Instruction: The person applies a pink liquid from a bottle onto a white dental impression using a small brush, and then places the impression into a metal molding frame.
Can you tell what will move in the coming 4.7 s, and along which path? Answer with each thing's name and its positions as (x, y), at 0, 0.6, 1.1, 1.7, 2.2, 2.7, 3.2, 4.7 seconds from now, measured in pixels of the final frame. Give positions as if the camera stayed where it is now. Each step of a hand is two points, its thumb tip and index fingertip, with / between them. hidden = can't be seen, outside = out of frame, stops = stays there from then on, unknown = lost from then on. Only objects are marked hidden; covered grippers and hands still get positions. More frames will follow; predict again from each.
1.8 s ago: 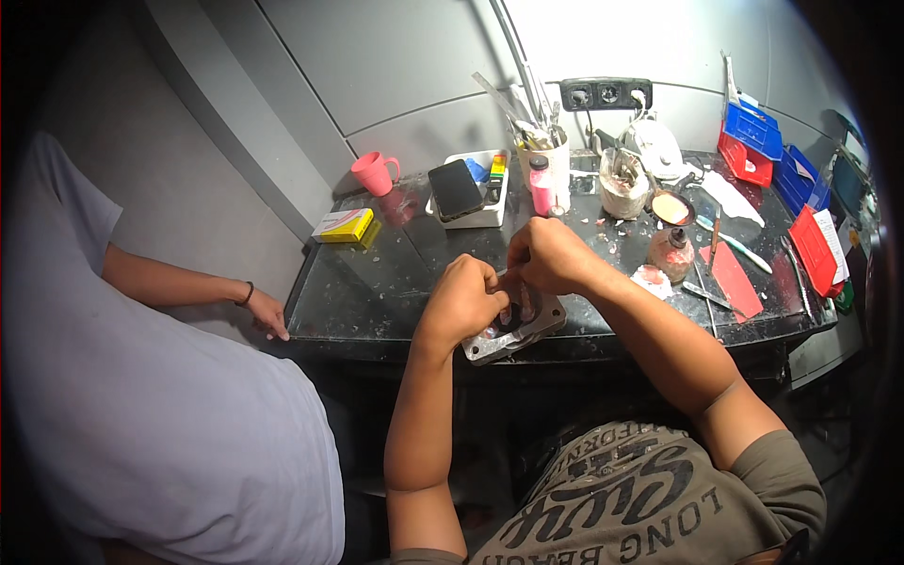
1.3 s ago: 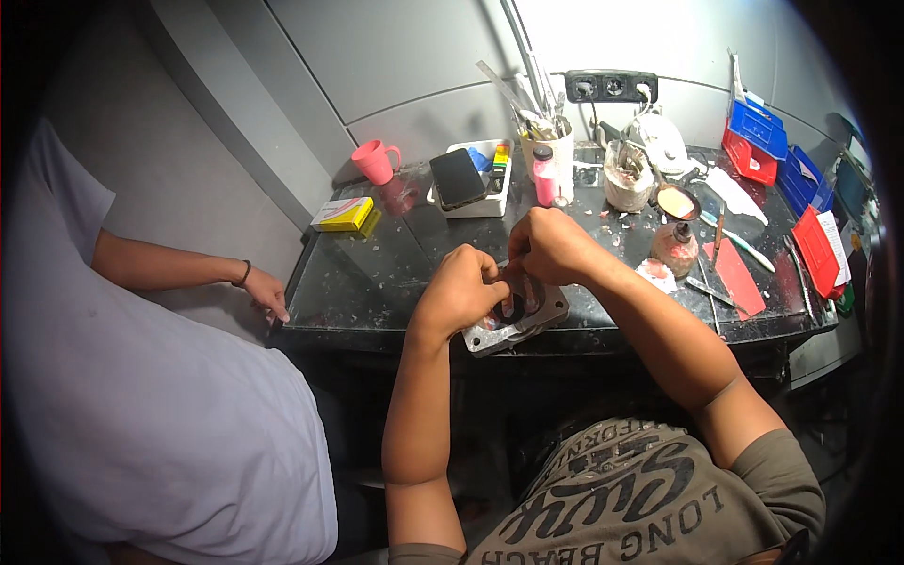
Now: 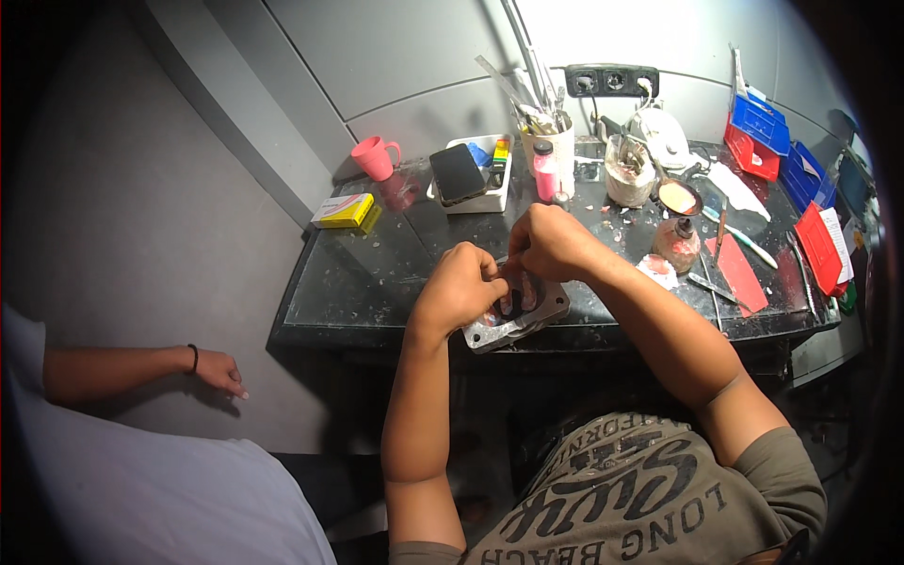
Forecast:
metal denture molding flask: (517, 311) (509, 308) (476, 289) (456, 272) (480, 247) (503, 242) (408, 254) (408, 254)
white dental cast with pink wax: (657, 270) (657, 270) (657, 270) (657, 270) (657, 270) (657, 270) (657, 270) (655, 294)
left hand: (498, 286)/(490, 289) (494, 281)/(484, 278) (451, 352)/(471, 360) (440, 331)/(483, 334) (435, 332)/(481, 321) (467, 354)/(501, 346) (489, 428)/(493, 434) (653, 322)/(635, 257)
right hand: (517, 263)/(519, 254) (520, 268)/(523, 264) (536, 337)/(509, 225) (512, 327)/(490, 280) (506, 311)/(502, 275) (529, 317)/(510, 248) (737, 438)/(751, 418) (717, 290)/(718, 280)

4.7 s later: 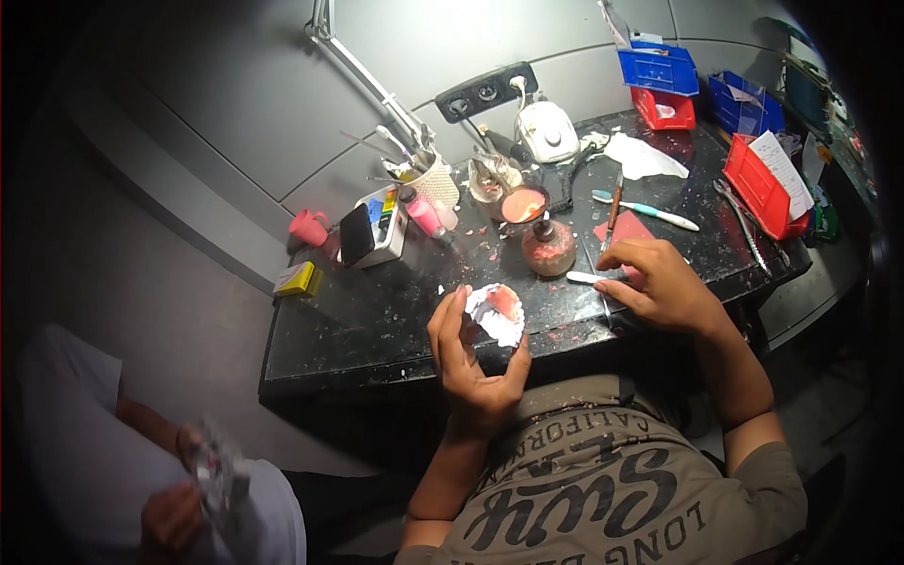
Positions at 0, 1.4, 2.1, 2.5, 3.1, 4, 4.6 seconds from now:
white dental cast with pink wax: (494, 312) (478, 251) (485, 254) (483, 255) (480, 255) (493, 261) (504, 269)
wooden-handled wax knife: (614, 209) (618, 232) (599, 154) (591, 166) (592, 165) (584, 182) (552, 228)
left hand: (518, 335)/(459, 285) (498, 268)/(448, 232) (504, 273)/(460, 231) (505, 272)/(456, 229) (506, 272)/(452, 227) (511, 284)/(470, 228) (524, 296)/(486, 233)
right hand: (603, 283)/(609, 269) (616, 195)/(619, 184) (604, 142)/(599, 137) (596, 155)/(594, 149) (595, 153)/(593, 149) (598, 160)/(594, 154) (575, 220)/(569, 204)

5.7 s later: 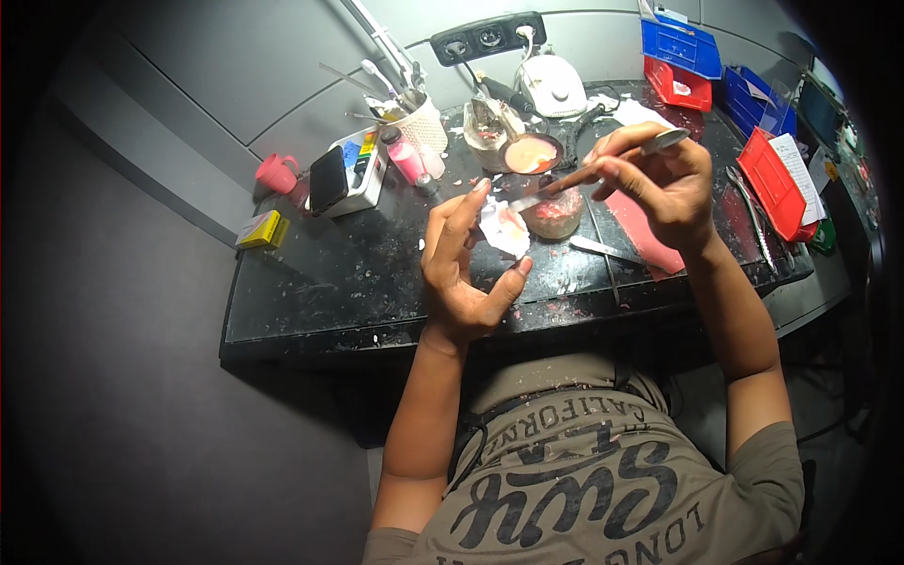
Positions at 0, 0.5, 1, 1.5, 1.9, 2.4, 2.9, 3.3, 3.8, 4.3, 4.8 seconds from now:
white dental cast with pink wax: (503, 227) (504, 227) (504, 227) (505, 228) (508, 232) (509, 233) (509, 234) (508, 234) (508, 233) (505, 229) (484, 218)
wooden-handled wax knife: (582, 174) (603, 143) (603, 135) (618, 147) (576, 196) (577, 194) (577, 195) (575, 201) (575, 202) (583, 196) (607, 144)
left hand: (522, 260)/(484, 183) (517, 255)/(491, 183) (517, 256)/(492, 183) (519, 258)/(496, 185) (519, 262)/(500, 187) (517, 262)/(499, 186) (517, 263)/(503, 189) (513, 263)/(505, 190) (513, 262)/(504, 190) (512, 261)/(493, 185) (501, 245)/(464, 176)
right hand: (608, 161)/(603, 145) (610, 126)/(610, 122) (617, 122)/(616, 114) (624, 129)/(626, 127) (589, 190)/(587, 177) (582, 195)/(581, 176) (582, 196)/(581, 178) (581, 199)/(580, 183) (581, 201)/(581, 183) (590, 187)/(591, 174) (615, 122)/(617, 127)

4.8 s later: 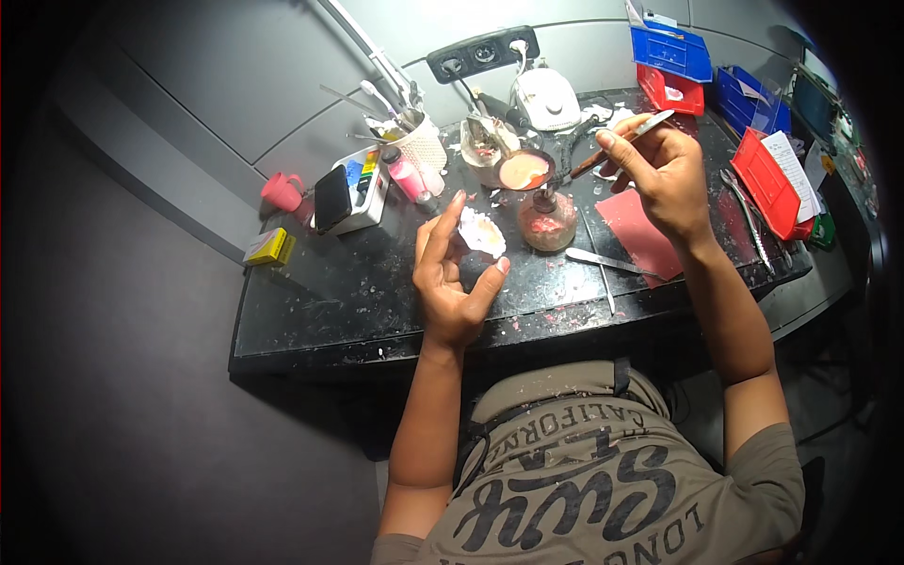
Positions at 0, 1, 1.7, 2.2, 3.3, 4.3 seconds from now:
white dental cast with pink wax: (482, 233) (468, 223) (462, 228) (467, 230) (486, 237) (489, 237)
wooden-handled wax knife: (597, 157) (600, 190) (605, 133) (619, 138) (579, 182) (578, 183)
left hand: (499, 259)/(461, 193) (492, 253)/(445, 190) (489, 253)/(434, 200) (487, 257)/(438, 196) (497, 268)/(461, 196) (498, 270)/(464, 197)
right hand: (604, 134)/(607, 139) (585, 153)/(605, 177) (614, 116)/(605, 117) (625, 112)/(616, 120) (588, 178)/(579, 163) (587, 181)/(577, 167)

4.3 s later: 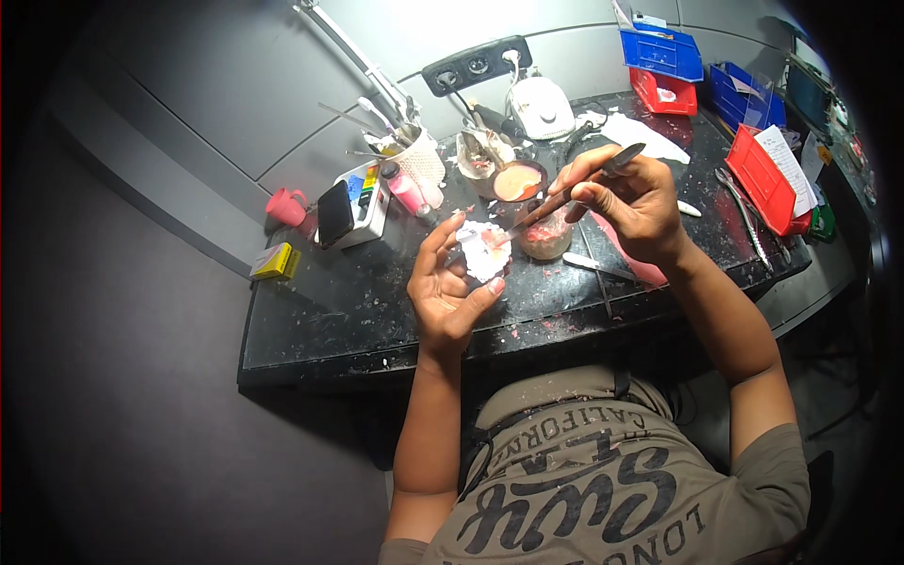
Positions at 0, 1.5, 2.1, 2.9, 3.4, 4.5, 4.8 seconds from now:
white dental cast with pink wax: (484, 249) (390, 262) (384, 256) (443, 246) (468, 255) (432, 257) (403, 254)
round wax-covered spirit burner: (544, 232) (521, 245) (510, 264) (500, 284) stops
left hand: (494, 280)/(459, 211) (351, 264)/(360, 253) (346, 264)/(379, 235) (442, 269)/(422, 219) (476, 286)/(451, 228) (432, 283)/(413, 235) (373, 263)/(394, 238)
right hand: (576, 191)/(566, 177) (548, 267)/(555, 227) (545, 283)/(541, 242) (552, 299)/(537, 262) (553, 293)/(543, 259) stops

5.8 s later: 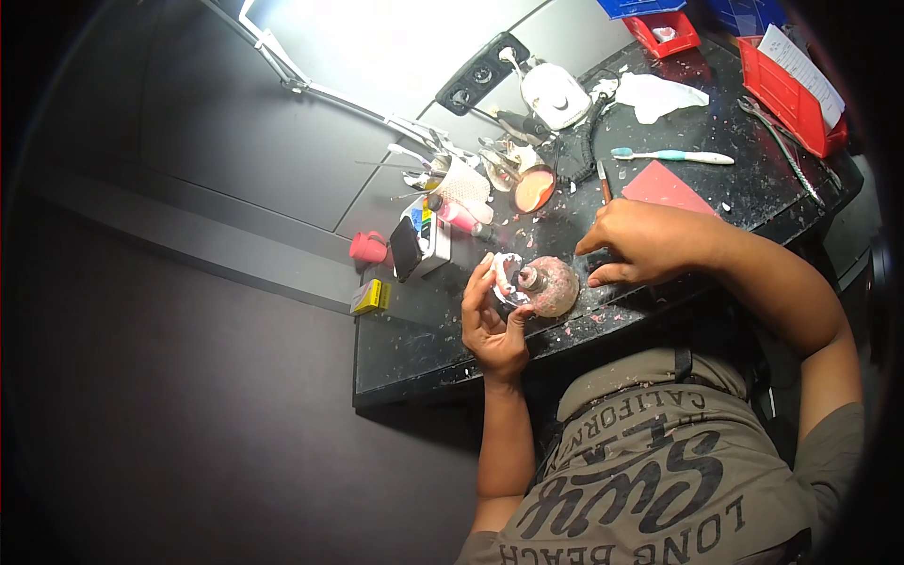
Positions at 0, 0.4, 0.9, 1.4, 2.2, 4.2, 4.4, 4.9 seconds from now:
white dental cast with pink wax: (508, 280) (506, 282) (476, 291) (485, 299) (483, 282) (483, 287) stops
left hand: (536, 301)/(487, 267) (530, 302)/(485, 270) (435, 299)/(469, 278) (445, 304)/(476, 279) (447, 288)/(465, 254) (501, 302)/(467, 257) (495, 305)/(471, 259) (440, 306)/(486, 269)
right hand: (599, 283)/(587, 252) (601, 281)/(587, 251) (602, 276)/(596, 248) (615, 229)/(620, 207) stops

